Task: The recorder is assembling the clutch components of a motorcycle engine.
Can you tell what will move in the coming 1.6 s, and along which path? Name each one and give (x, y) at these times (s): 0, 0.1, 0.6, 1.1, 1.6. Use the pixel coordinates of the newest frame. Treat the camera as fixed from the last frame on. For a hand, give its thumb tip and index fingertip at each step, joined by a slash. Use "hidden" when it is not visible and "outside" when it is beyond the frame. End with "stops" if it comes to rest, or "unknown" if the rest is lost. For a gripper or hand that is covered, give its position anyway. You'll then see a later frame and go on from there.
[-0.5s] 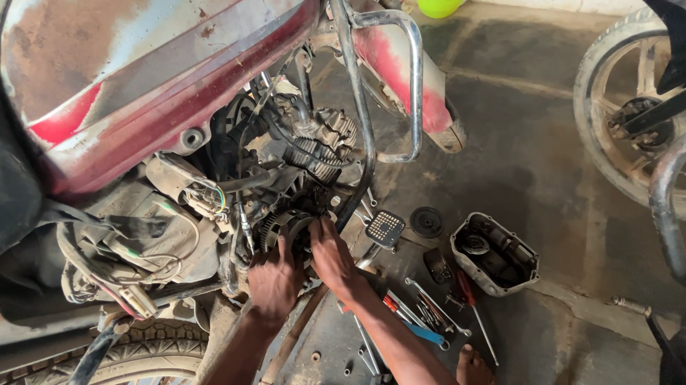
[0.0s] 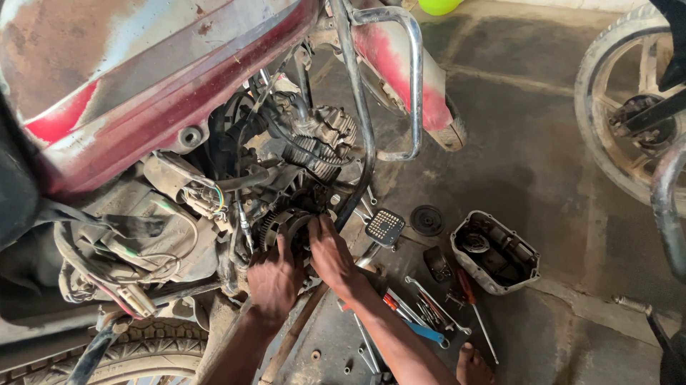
left hand: (300, 268)/(275, 224) (300, 269)/(275, 221) (293, 267)/(274, 224) (290, 262)/(273, 219) (288, 250)/(253, 226)

